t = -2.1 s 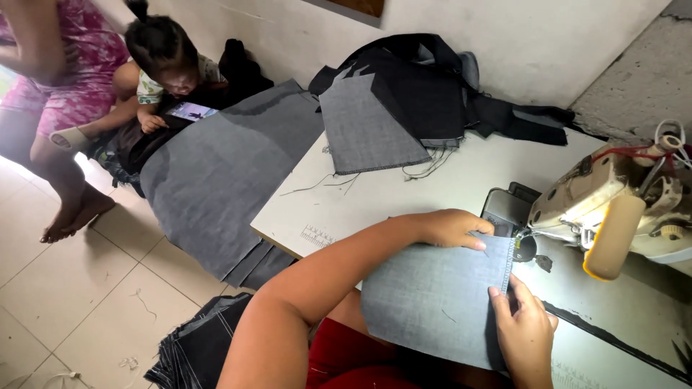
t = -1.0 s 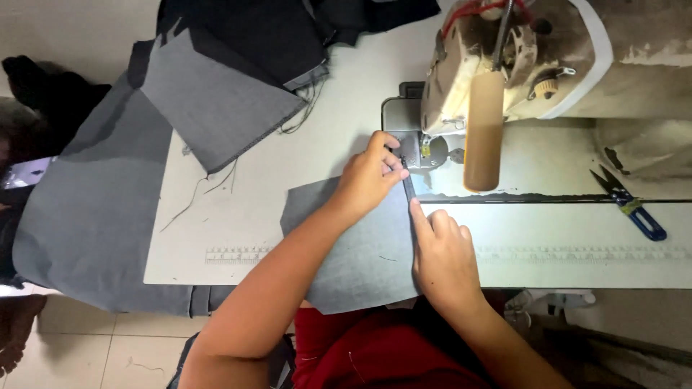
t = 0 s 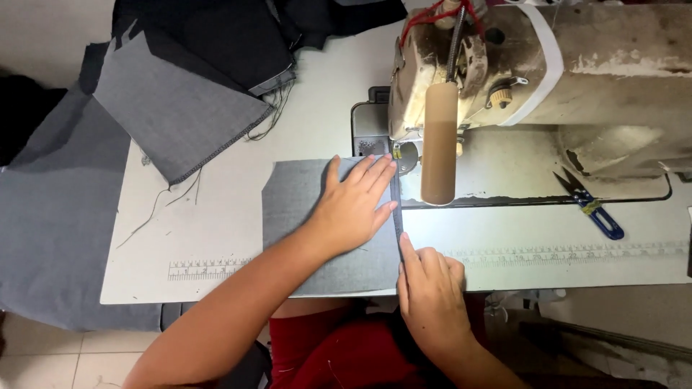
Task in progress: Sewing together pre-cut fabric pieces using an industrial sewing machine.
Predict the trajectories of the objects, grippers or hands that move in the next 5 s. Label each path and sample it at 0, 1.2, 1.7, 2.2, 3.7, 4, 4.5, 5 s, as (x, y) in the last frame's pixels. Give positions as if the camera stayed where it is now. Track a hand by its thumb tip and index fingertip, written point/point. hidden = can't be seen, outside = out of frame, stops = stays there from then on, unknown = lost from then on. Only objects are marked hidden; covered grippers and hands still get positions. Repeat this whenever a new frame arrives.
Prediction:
gray denim pocket piece: (331, 227) (322, 153) (325, 123) (328, 99) stops
gray denim pocket piece: (176, 110) (176, 110) (176, 110) (168, 102) (345, 254) (341, 247) (337, 251) (333, 233)
left hand: (394, 205)/(393, 165) (370, 200)/(388, 195) (366, 164)/(387, 164) (290, 107)/(281, 102) (394, 203)/(399, 187) (408, 186)/(389, 159) (396, 199)/(394, 191) (400, 213)/(397, 171)
right hand: (408, 269)/(400, 238) (403, 222)/(399, 200) (400, 222)/(398, 203) (401, 223)/(400, 201) (411, 232)/(422, 198) (410, 239)/(405, 212) (411, 248)/(404, 220) (408, 268)/(403, 238)

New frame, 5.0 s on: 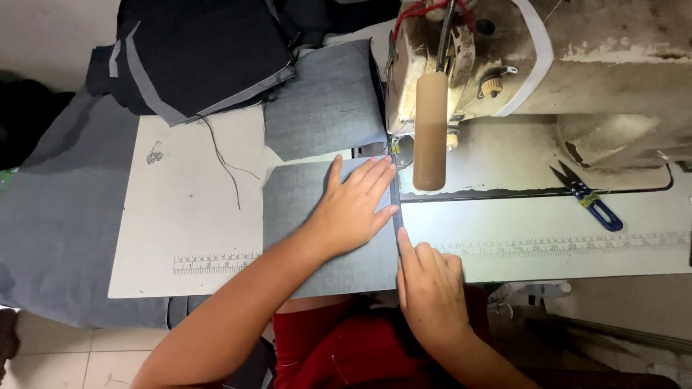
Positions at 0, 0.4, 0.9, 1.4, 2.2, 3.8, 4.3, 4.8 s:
gray denim pocket piece: (323, 102) (323, 102) (323, 102) (323, 102) (323, 102) (305, 133) (383, 324) (368, 322)
gray denim pocket piece: (331, 229) (332, 217) (329, 194) (322, 160) (316, 115) (339, 216) (311, 199) (327, 241)
left hand: (396, 209)/(393, 167) (396, 199)/(395, 160) (379, 231)/(394, 210) (371, 199)/(392, 196) (367, 147)/(386, 150) (271, 112)/(257, 104) (368, 213)/(381, 217) (397, 204)/(399, 168)
right hand: (405, 262)/(400, 233) (411, 264)/(403, 233) (408, 251)/(399, 222) (405, 229)/(397, 201) (405, 230)/(400, 208) outside/(494, 385) (380, 251)/(367, 238) (430, 292)/(394, 272)

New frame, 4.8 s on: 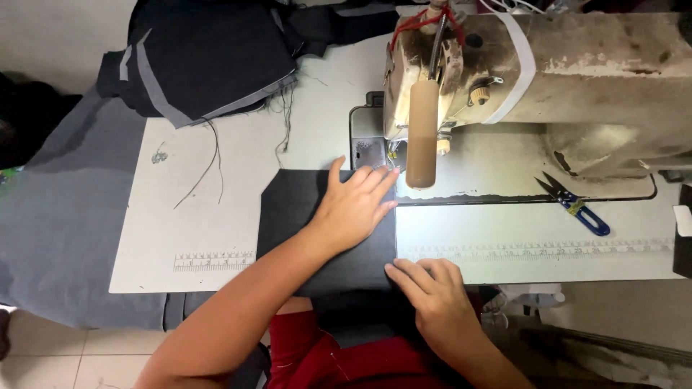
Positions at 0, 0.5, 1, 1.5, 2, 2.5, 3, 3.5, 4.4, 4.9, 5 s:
gray denim pocket piece: (362, 322) (362, 322) (362, 322) (373, 308) (372, 282) (355, 252) (336, 234) (329, 226) (330, 182) (332, 159) (331, 155)
gray denim pocket piece: (328, 232) (338, 208) (328, 197) (309, 180) (303, 155) (310, 128) (297, 82) stops
blue-handled thread snips: (575, 205) (575, 205) (575, 205) (575, 205) (575, 205) (575, 205) (575, 205) (575, 205) (575, 205) (561, 199) (566, 199)
left hand: (395, 202)/(397, 168) (401, 198)/(402, 160) (399, 193)/(401, 157) (376, 240)/(395, 221) (372, 197)/(387, 185) (370, 162)/(384, 154) (393, 212)/(394, 175) (390, 198)/(393, 163) (358, 237)/(390, 233) (357, 189)/(383, 191) (357, 179)/(383, 183)
right hand: (426, 289)/(390, 268) (432, 281)/(395, 251) (430, 274)/(394, 244) (438, 285)/(398, 255) (401, 240)/(393, 217) (418, 239)/(403, 212) (393, 253)/(388, 237) (395, 257)/(390, 240) (430, 260)/(398, 238) (560, 218)/(542, 192) (573, 212)/(571, 190)

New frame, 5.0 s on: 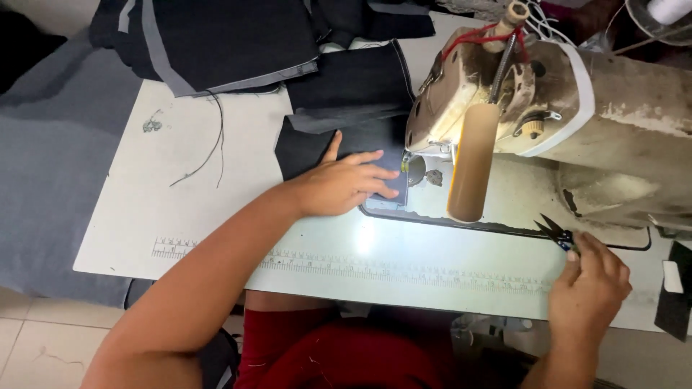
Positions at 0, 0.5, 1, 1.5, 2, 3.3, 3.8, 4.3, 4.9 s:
gray denim pocket piece: (344, 160) (343, 128) (335, 194) (338, 217) (279, 256) hidden (357, 252) (368, 269) (384, 248)
gray denim pocket piece: (348, 80) (348, 80) (348, 80) (348, 80) (295, 150) (252, 71) stops
blue-handled thread snips: (569, 243) (569, 242) (499, 257) (404, 179) (411, 227) hidden hidden hidden (536, 254)
left hand: (368, 190)/(393, 198) (370, 153)/(398, 161) (376, 177)/(360, 135) (378, 201)/(359, 194) (345, 231)/(348, 186) (306, 114)/(324, 121) (324, 299)/(349, 308) (301, 309)/(337, 312) (338, 249)/(321, 204)
right hand: (575, 257)/(576, 236) (572, 254)/(577, 243) (485, 261)/(496, 255) (400, 187)/(413, 192) (413, 236)/(423, 231) unknown

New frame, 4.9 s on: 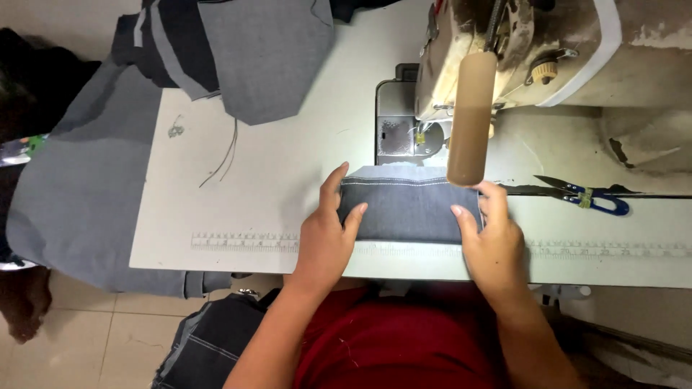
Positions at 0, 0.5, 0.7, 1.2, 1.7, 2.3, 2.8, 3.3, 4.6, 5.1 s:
gray denim pocket piece: (409, 207) (409, 205) (408, 205) (404, 207) (396, 216) (397, 213) (414, 203) (372, 261) (427, 202) (416, 172)
left hand: (363, 212)/(342, 172) (364, 203)/(369, 198) (365, 201)/(366, 195) (362, 200)/(364, 192) (415, 215)/(414, 177) (366, 216)/(358, 181) (375, 186)/(360, 160) (346, 213)/(325, 186) (423, 187)/(429, 150) (410, 183)/(420, 165)
right hand: (461, 213)/(480, 186) (463, 207)/(458, 218) (465, 207)/(462, 218) (460, 208)/(452, 186) (444, 211)/(433, 181) (409, 214)/(409, 176) (478, 206)/(488, 172) (401, 226)/(404, 220) (460, 281)/(424, 256) (458, 258)/(419, 230)

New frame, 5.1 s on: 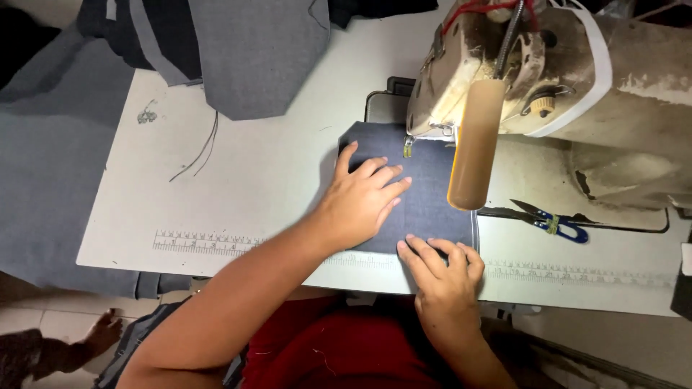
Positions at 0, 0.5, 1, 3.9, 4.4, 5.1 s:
gray denim pocket piece: (407, 189) (407, 156) (404, 125) (399, 91) stops
gray denim pocket piece: (259, 52) (259, 52) (259, 52) (420, 214) (403, 229) (399, 222)
left hand: (396, 199)/(407, 181) (384, 195)/(400, 181) (380, 186)/(395, 174) (371, 228)/(383, 219) (358, 240)/(371, 226) (353, 232)/(365, 215)
right hand: (437, 278)/(402, 247) (430, 241)/(403, 213) (429, 211)/(404, 181) (462, 227)/(447, 213) (461, 238)/(448, 226) (452, 221)/(442, 208)

